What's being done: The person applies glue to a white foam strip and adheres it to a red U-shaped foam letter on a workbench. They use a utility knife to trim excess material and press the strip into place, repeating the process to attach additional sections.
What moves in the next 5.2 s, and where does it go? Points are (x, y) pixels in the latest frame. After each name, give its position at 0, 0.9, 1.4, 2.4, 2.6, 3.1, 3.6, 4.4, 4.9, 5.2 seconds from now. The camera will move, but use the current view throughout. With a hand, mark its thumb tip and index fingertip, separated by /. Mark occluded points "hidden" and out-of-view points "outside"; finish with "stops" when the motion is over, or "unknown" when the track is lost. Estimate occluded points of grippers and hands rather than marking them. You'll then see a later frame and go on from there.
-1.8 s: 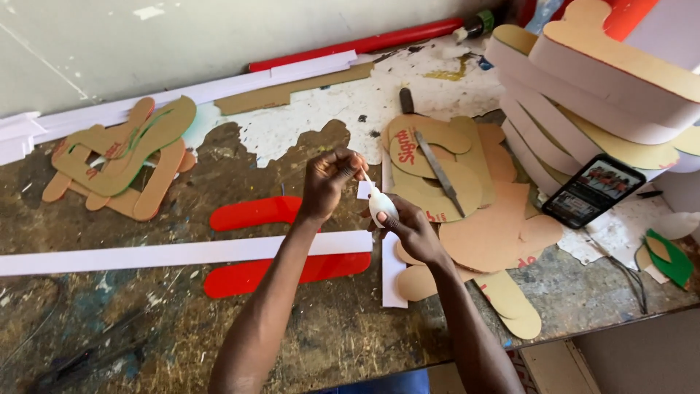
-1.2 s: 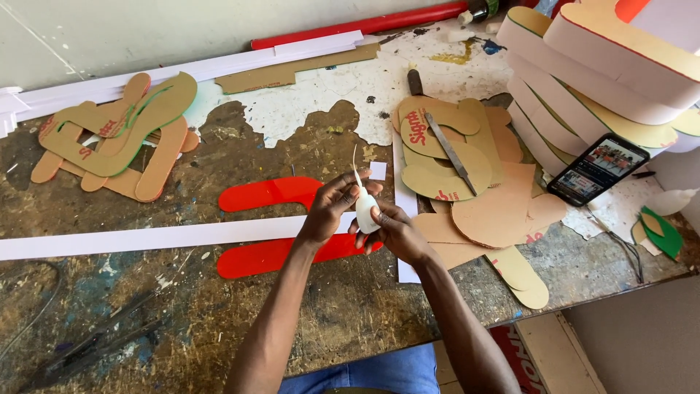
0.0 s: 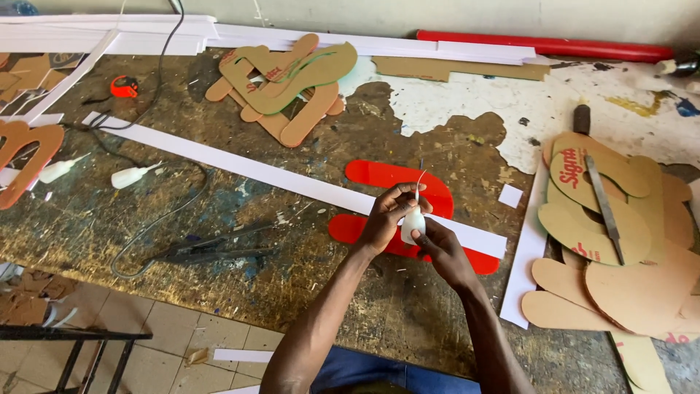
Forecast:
small white glue bottle: (413, 225) (307, 218) (293, 248) (168, 253) (81, 251) outside (5, 209) (200, 147) (440, 198) (427, 194)
orange utility knife: hidden hidden outside outside outside outside outside (116, 163) (383, 198) (386, 192)
thin glue nozzle tip: (419, 186) (308, 179) (287, 204) (156, 216) (63, 220) outside (48, 164) (202, 122) (446, 180) (428, 171)
left hand: (417, 200)/(425, 182) (299, 197)/(311, 196) (282, 236)/(291, 214) (157, 258)/(154, 228) (67, 259)/(66, 233) outside outside (104, 173)/(108, 160) (381, 209)/(380, 203) (389, 196)/(388, 205)
right hand: (413, 232)/(407, 224) (300, 230)/(306, 226) (289, 243)/(283, 246) (145, 258)/(147, 252) (50, 254)/(61, 254) outside (10, 216)/outside (187, 156)/(194, 150) (430, 204)/(446, 184) (417, 196)/(429, 192)

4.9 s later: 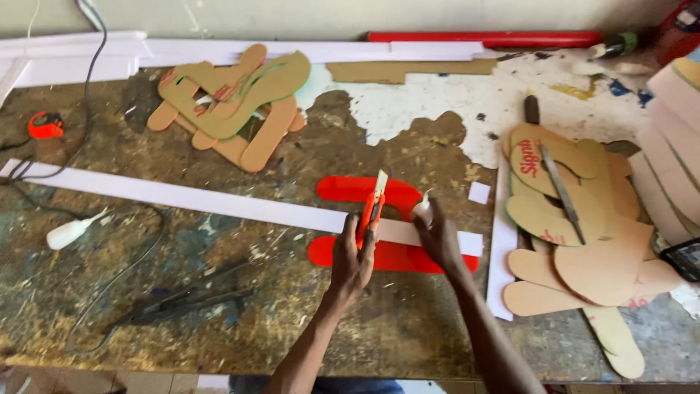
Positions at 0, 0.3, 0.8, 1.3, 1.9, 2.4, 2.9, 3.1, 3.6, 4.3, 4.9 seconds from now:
small white glue bottle: (422, 211) (410, 208) (406, 202) (406, 203) (404, 198) (409, 203) (414, 202) (408, 207) (379, 213) (383, 224) (385, 231)
orange utility knife: (371, 214) (372, 207) (370, 203) (375, 202) (372, 202) (380, 201) (387, 216) (380, 206) (388, 205) (404, 217) (427, 202)
thin glue nozzle tip: (427, 194) (410, 186) (405, 180) (404, 180) (404, 174) (409, 183) (419, 185) (407, 188) (381, 180) (387, 190) (400, 186)
left hand: (371, 226)/(368, 220) (376, 212)/(374, 221) (373, 208)/(372, 217) (380, 207)/(377, 215) (376, 205)/(375, 216) (382, 209)/(377, 218) (390, 223)/(385, 227) (379, 213)/(378, 215) (386, 202)/(392, 200) (385, 213)/(396, 209) (395, 204)/(405, 179)
right hand: (413, 217)/(427, 197) (401, 211)/(411, 206) (396, 206)/(410, 199) (397, 208)/(408, 202) (396, 203)/(408, 198) (398, 208)/(409, 201) (403, 208)/(421, 188) (401, 213)/(416, 194) (392, 221)/(389, 208) (390, 212)/(398, 204) (424, 204)/(420, 191)

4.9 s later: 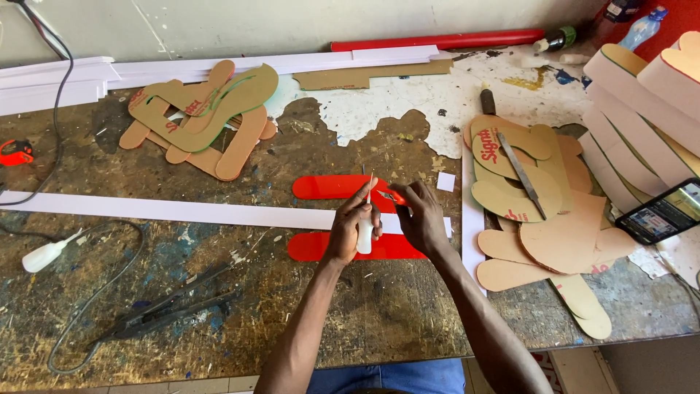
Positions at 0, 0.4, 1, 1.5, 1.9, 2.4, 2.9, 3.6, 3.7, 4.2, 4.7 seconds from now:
small white glue bottle: (364, 235) (365, 237) (362, 238) (367, 239) (369, 240) (373, 240) (372, 239) (375, 213) (375, 215) (447, 144) (453, 141)
orange utility knife: (399, 199) (392, 195) (388, 193) (393, 193) (398, 193) (403, 192) (417, 180) (435, 178) stops
thin glue nozzle tip: (371, 188) (372, 190) (372, 189) (380, 189) (381, 192) (385, 194) (383, 199) (352, 192) (351, 190) (410, 147) (419, 149)
left hand: (369, 207)/(375, 179) (372, 210)/(378, 187) (370, 211)/(377, 191) (377, 210)/(385, 190) (379, 210)/(388, 191) (384, 210)/(389, 190) (382, 212)/(384, 183) (360, 196)/(361, 191) (359, 196)/(360, 185) (341, 195)/(339, 180) (350, 201)/(351, 190)
right hand: (397, 201)/(391, 189) (397, 197)/(384, 186) (395, 196)/(383, 186) (400, 197)/(388, 182) (403, 195)/(391, 182) (411, 196)/(400, 183) (417, 187)/(409, 172) (382, 212)/(378, 200) (375, 217)/(372, 203) (438, 148)/(451, 141) (444, 148)/(457, 144)

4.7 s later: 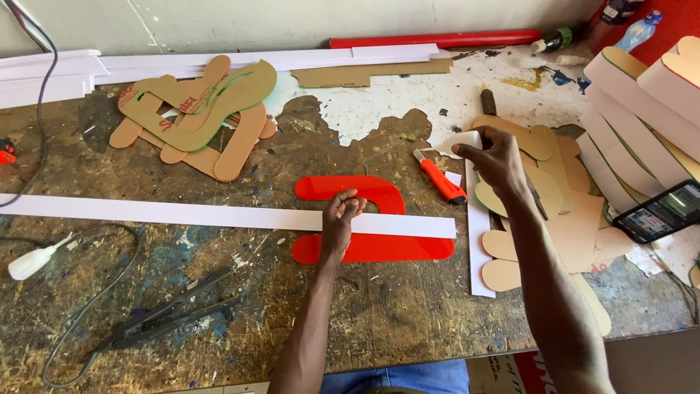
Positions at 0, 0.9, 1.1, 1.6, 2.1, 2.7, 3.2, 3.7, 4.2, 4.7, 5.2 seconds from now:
small white glue bottle: (462, 142) (449, 147) (459, 139) (458, 140) (421, 186) (394, 221) (395, 215) (385, 215) (390, 212) (419, 199) (492, 136)
thin glue nozzle tip: (427, 150) (417, 155) (430, 154) (430, 158) (395, 176) (388, 188) (378, 177) (334, 186) (338, 187) (348, 191) (351, 195)
left hand: (355, 202)/(356, 190) (358, 203)/(360, 194) (361, 203)/(362, 195) (362, 204)/(364, 196) (370, 196)/(380, 187) (402, 184)/(418, 188) (390, 182)/(401, 198) (332, 184)/(347, 179) (334, 183)/(351, 177) (349, 190)/(362, 184) (354, 198)/(367, 195)
right hand: (453, 149)/(465, 145) (439, 150)/(445, 139) (447, 141)/(455, 121) (444, 140)/(452, 123) (434, 172)/(411, 182) (399, 214)/(377, 233) (398, 216)/(375, 218) (385, 225)/(383, 218) (393, 220)/(390, 212) (422, 196)/(413, 193) (473, 135)/(485, 135)

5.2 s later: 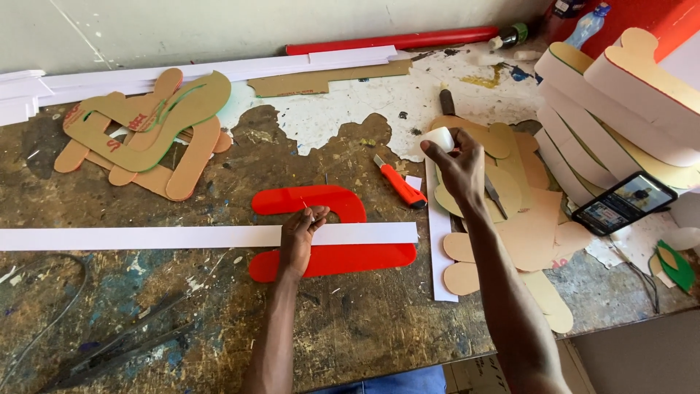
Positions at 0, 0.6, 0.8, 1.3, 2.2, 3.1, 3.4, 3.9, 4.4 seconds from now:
small white glue bottle: (439, 140) (417, 149) (411, 159) (384, 181) (346, 220) (297, 236) (326, 264) (342, 290) (336, 294)
orange utility knife: (400, 184) (400, 184) (400, 184) (400, 184) (400, 184) (400, 180) (399, 205) (385, 264) (364, 266)
thin glue nozzle tip: (306, 207) (308, 208) (308, 209) (306, 209) hidden (320, 213) stops
left hand: (308, 210)/(323, 206) (311, 210)/(324, 206) (311, 210)/(324, 206) (309, 211)/(321, 206) (345, 215)/(349, 200) (286, 216)/(301, 218) (318, 243)/(332, 246) (339, 269)/(351, 268) (346, 283)/(353, 278)
right hand: (419, 141)/(433, 140) (407, 152)/(420, 147) (407, 157)/(412, 159) (393, 178)/(376, 178) (350, 226)/(347, 215) (394, 194)/(400, 186) (407, 214)/(408, 193) (386, 263)/(378, 246) (364, 278)/(363, 260)

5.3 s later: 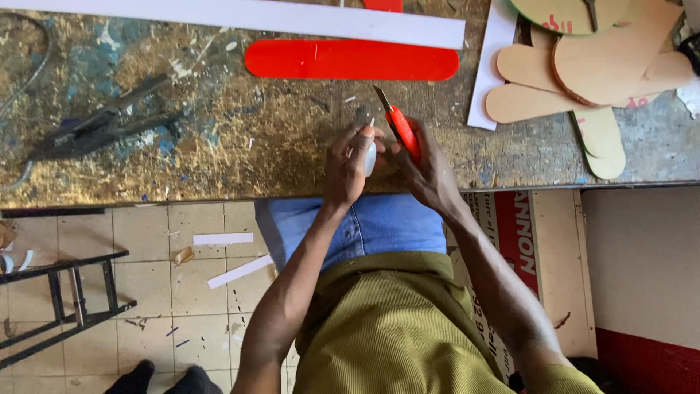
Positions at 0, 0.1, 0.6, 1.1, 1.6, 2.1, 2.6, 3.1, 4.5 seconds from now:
small white glue bottle: (367, 155) (369, 161) (368, 215) (362, 221) (363, 220) (362, 219) (363, 223) (362, 223) (336, 116)
orange utility knife: (402, 131) (398, 145) (402, 202) (394, 214) (386, 210) (388, 206) (383, 203) (381, 203) (416, 219)
left hand: (368, 130)/(385, 134) (373, 135)/(386, 136) (370, 189)/(383, 201) (365, 199)/(374, 212) (363, 197)/(376, 208) (367, 195)/(376, 208) (363, 195)/(373, 206) (362, 195)/(372, 206) (337, 114)/(345, 100)
right hand: (393, 147)/(396, 122) (387, 154)/(389, 130) (395, 208)/(391, 181) (395, 220)/(387, 195) (392, 219)/(380, 196) (397, 217)/(383, 194) (393, 214)/(380, 188) (397, 212)/(382, 187) (424, 236)/(411, 217)

